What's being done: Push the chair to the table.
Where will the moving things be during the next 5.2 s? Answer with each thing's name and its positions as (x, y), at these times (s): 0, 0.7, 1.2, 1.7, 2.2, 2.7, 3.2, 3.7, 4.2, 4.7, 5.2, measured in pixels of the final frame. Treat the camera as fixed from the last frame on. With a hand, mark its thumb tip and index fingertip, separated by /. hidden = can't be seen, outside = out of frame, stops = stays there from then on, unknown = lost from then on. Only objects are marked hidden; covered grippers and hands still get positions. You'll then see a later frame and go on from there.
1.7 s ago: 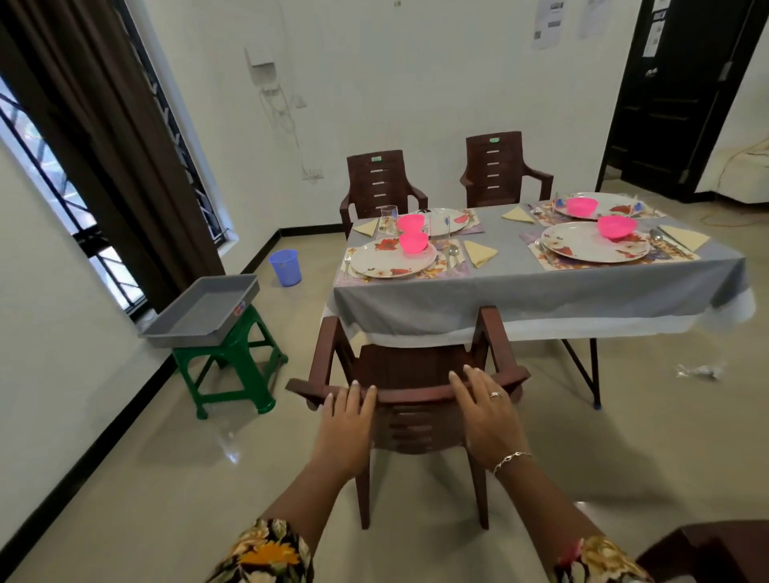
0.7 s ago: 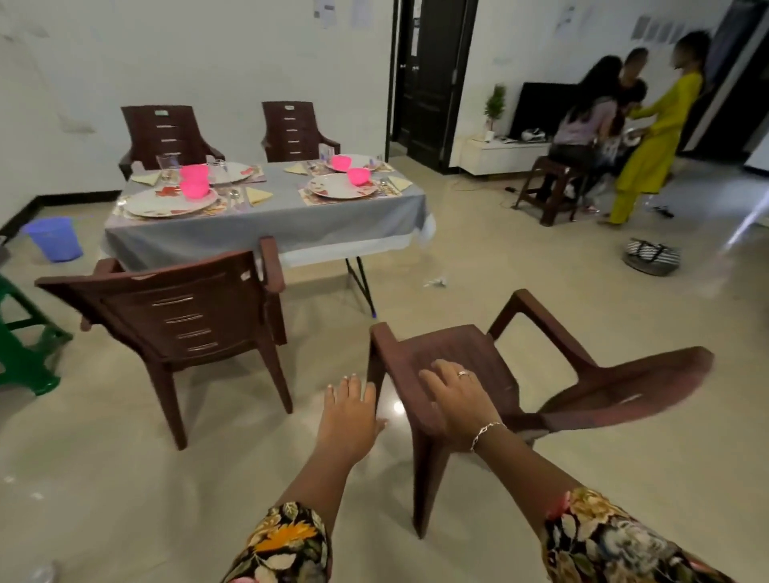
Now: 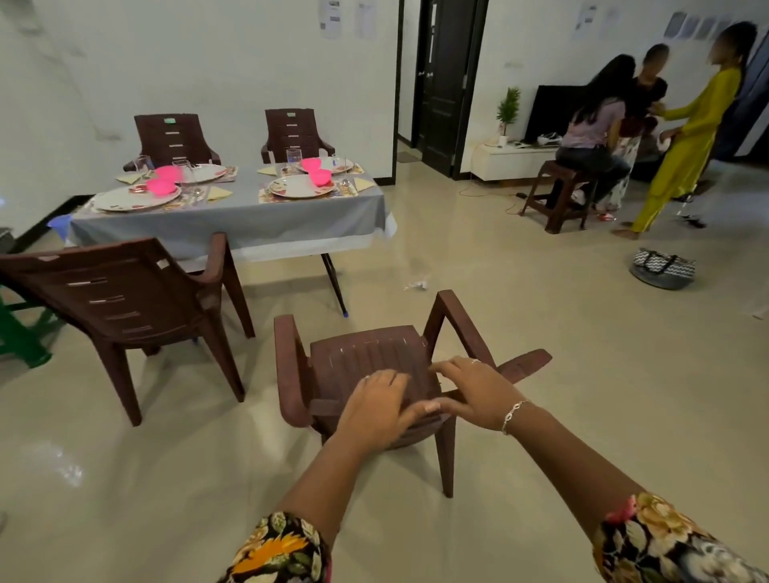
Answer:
brown plastic armchair: (384, 379) (387, 383) (370, 362) (354, 329) (343, 310) (335, 294) (332, 287) (331, 283) (315, 300) stops
left hand: (432, 399)/(411, 374) (376, 398)/(377, 397) (349, 346)/(348, 348) (326, 294)/(327, 299) (320, 278)/(320, 277) (316, 265)/(317, 257) (308, 245)/(310, 243) (304, 236)/(306, 237) (322, 236)/(313, 219) (411, 277)/(404, 253) (478, 230)/(466, 218)
right hand: (422, 404)/(428, 367) (468, 377)/(452, 378) (425, 335)/(418, 336) (400, 316)/(395, 302) (389, 285)/(382, 272) (374, 262)/(368, 251) (366, 252)/(361, 240) (357, 228)/(358, 233) (375, 247)/(361, 230) (439, 277)/(429, 257) (507, 251)/(492, 235)

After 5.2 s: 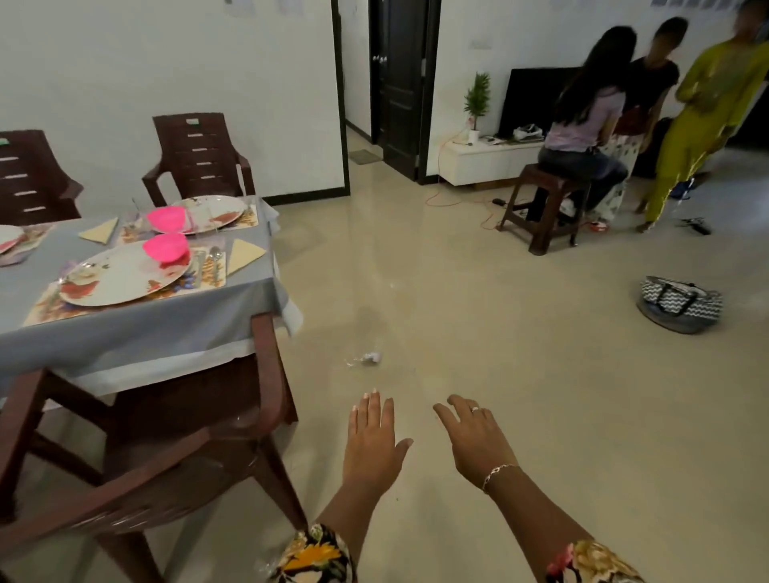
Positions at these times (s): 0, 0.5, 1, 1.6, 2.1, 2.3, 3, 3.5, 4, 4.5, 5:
brown plastic armchair: (199, 159) (199, 159) (199, 159) (199, 159) (199, 159) (199, 159) (199, 159) (199, 159) (199, 159) (210, 173) (209, 180)
left hand: (410, 429)/(387, 389) (419, 297)/(404, 280) (404, 227)/(391, 221) (352, 181)/(341, 182) (317, 159)/(308, 160) (311, 150)/(302, 151) (264, 118)/(255, 114) (226, 106)/(216, 106) (200, 109)/(191, 109) (191, 116)/(186, 118) (193, 118)/(195, 121)
right hand: (475, 470)/(444, 426) (469, 319)/(447, 302) (439, 236)/(424, 228) (380, 185)/(367, 180) (339, 165)/(328, 159) (330, 155)/(320, 150) (287, 131)/(277, 126) (242, 119)/(235, 116) (209, 114)/(202, 111) (183, 113)/(181, 113) (190, 114)/(186, 123)

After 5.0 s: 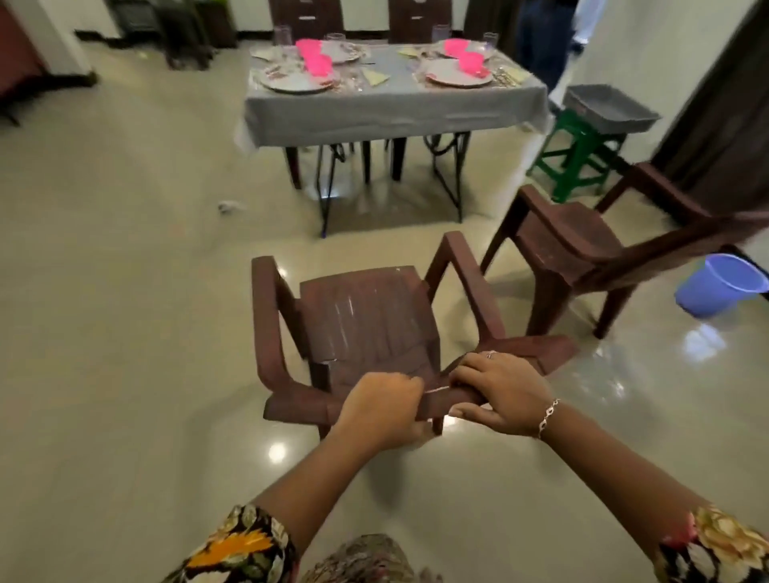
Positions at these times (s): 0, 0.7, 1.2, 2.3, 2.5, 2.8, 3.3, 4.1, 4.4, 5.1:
brown plastic armchair: (379, 349) (378, 340) (374, 322) (361, 238) (359, 226) (360, 209) (356, 195) (355, 191) (368, 194) (368, 194)
left hand: (429, 407)/(415, 388) (414, 404)/(400, 396) (382, 363)/(377, 358) (355, 203)/(350, 202) (348, 186)/(342, 185) (352, 162)/(345, 162) (354, 142)/(347, 140) (347, 134)/(343, 133) (346, 137)/(343, 119) (498, 227)/(500, 203)
right hand: (443, 404)/(453, 386) (481, 409)/(471, 397) (453, 373)/(446, 359) (396, 204)/(388, 201) (389, 187)/(380, 183) (388, 161)/(381, 160) (385, 139)/(382, 139) (381, 133)/(379, 131) (396, 149)/(383, 121) (553, 285)/(551, 249)

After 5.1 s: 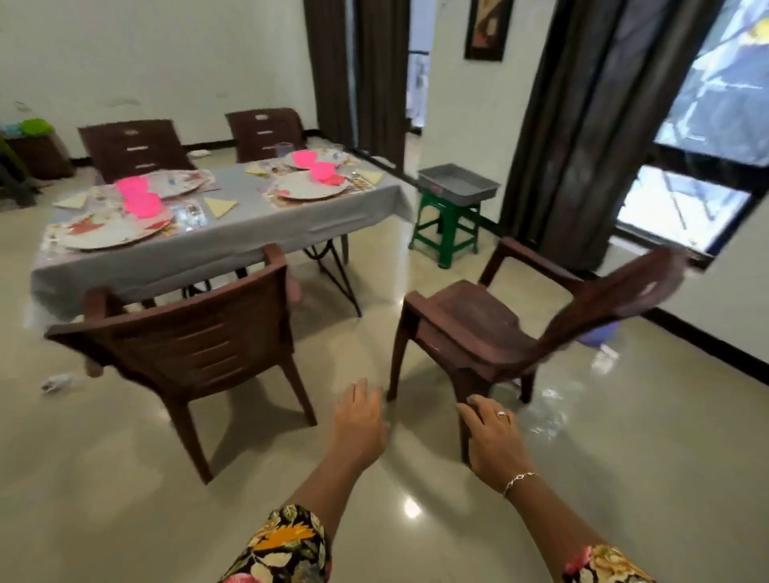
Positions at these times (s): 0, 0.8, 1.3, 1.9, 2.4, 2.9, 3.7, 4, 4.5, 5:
brown plastic armchair: (505, 331) (505, 331) (473, 344) (463, 344) (453, 337) (419, 315) (376, 292) (372, 291) (375, 289) (364, 317)
left hand: (387, 413)/(381, 374) (711, 374)/(702, 332) (680, 325)/(652, 298) (652, 312)/(653, 301) (630, 319)/(633, 302) (548, 287)/(549, 271) (450, 245)/(451, 235) (442, 227)/(443, 233) (438, 245)/(430, 230) (442, 346)/(402, 316)
right hand: (478, 466)/(459, 415) outside/(753, 355) (693, 290)/(673, 270) (662, 286)/(655, 283) (641, 286)/(641, 280) (565, 261)/(564, 253) (482, 227)/(475, 219) (469, 211)/(468, 216) (467, 230)/(458, 218) (442, 278)/(429, 259)

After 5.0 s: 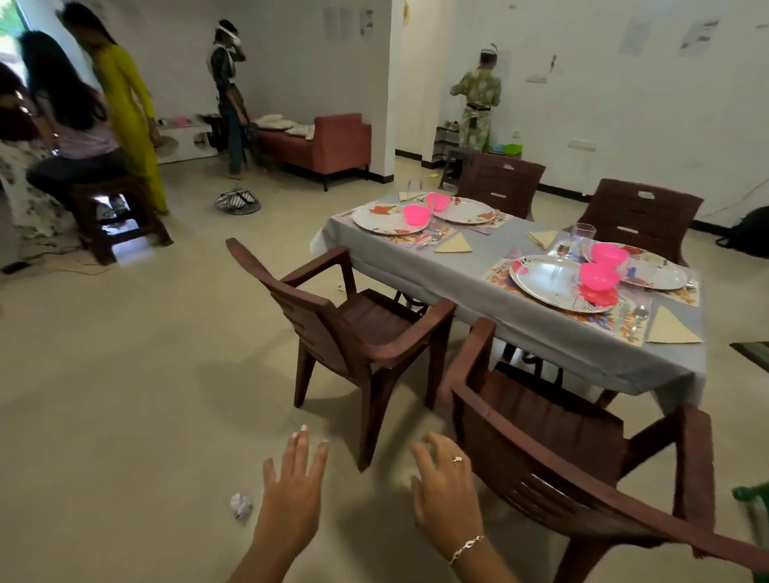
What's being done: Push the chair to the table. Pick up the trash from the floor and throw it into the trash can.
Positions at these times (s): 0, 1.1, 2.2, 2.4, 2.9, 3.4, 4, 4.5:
crumpled white paper ball: (242, 506) (242, 506) (244, 511) (245, 512) (253, 504) outside outside outside
left hand: (296, 548)/(315, 458) (107, 445)/(98, 426) (218, 464)/(214, 459) (214, 470)/(213, 464) (211, 456)/(218, 451) (274, 561)/(286, 551) outside outside
right hand: (412, 503)/(408, 455) (210, 435)/(207, 427) (233, 507)/(233, 501) (237, 494)/(235, 492) (243, 480)/(242, 471) outside outside outside

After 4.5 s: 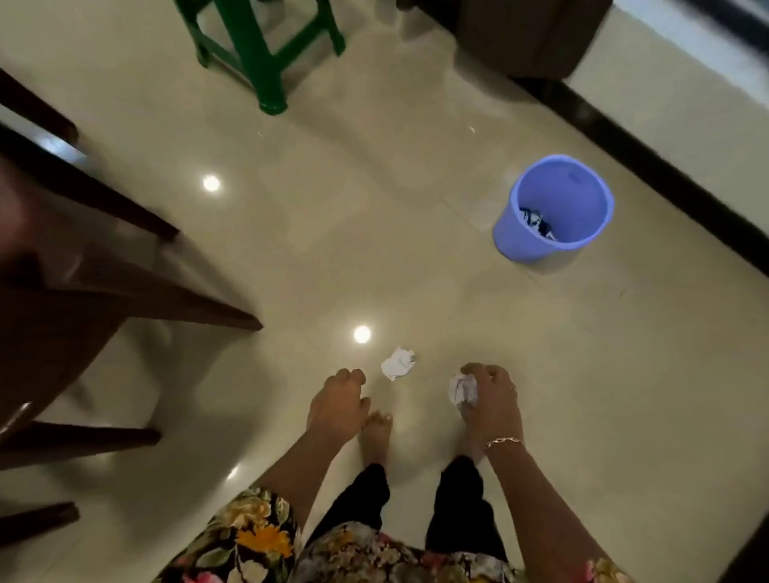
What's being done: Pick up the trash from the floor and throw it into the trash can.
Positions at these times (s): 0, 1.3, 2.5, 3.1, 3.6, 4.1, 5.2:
crumpled white paper ball: (463, 389) (488, 357) (533, 221) (533, 221) hidden hidden hidden
crumpled white paper ball: (399, 363) (457, 338) (605, 181) (726, 178) hidden hidden hidden
left hand: (366, 392)/(362, 376) (454, 340)/(453, 323) (605, 175)/(579, 150) (702, 216)/(650, 173) (429, 403)/(343, 380) (196, 250)/(131, 233) outside
right hand: (468, 404)/(463, 371) (510, 347)/(505, 324) (636, 183)/(641, 164) (768, 211)/(742, 175) (580, 266)/(537, 219) (343, 157)/(301, 116) outside

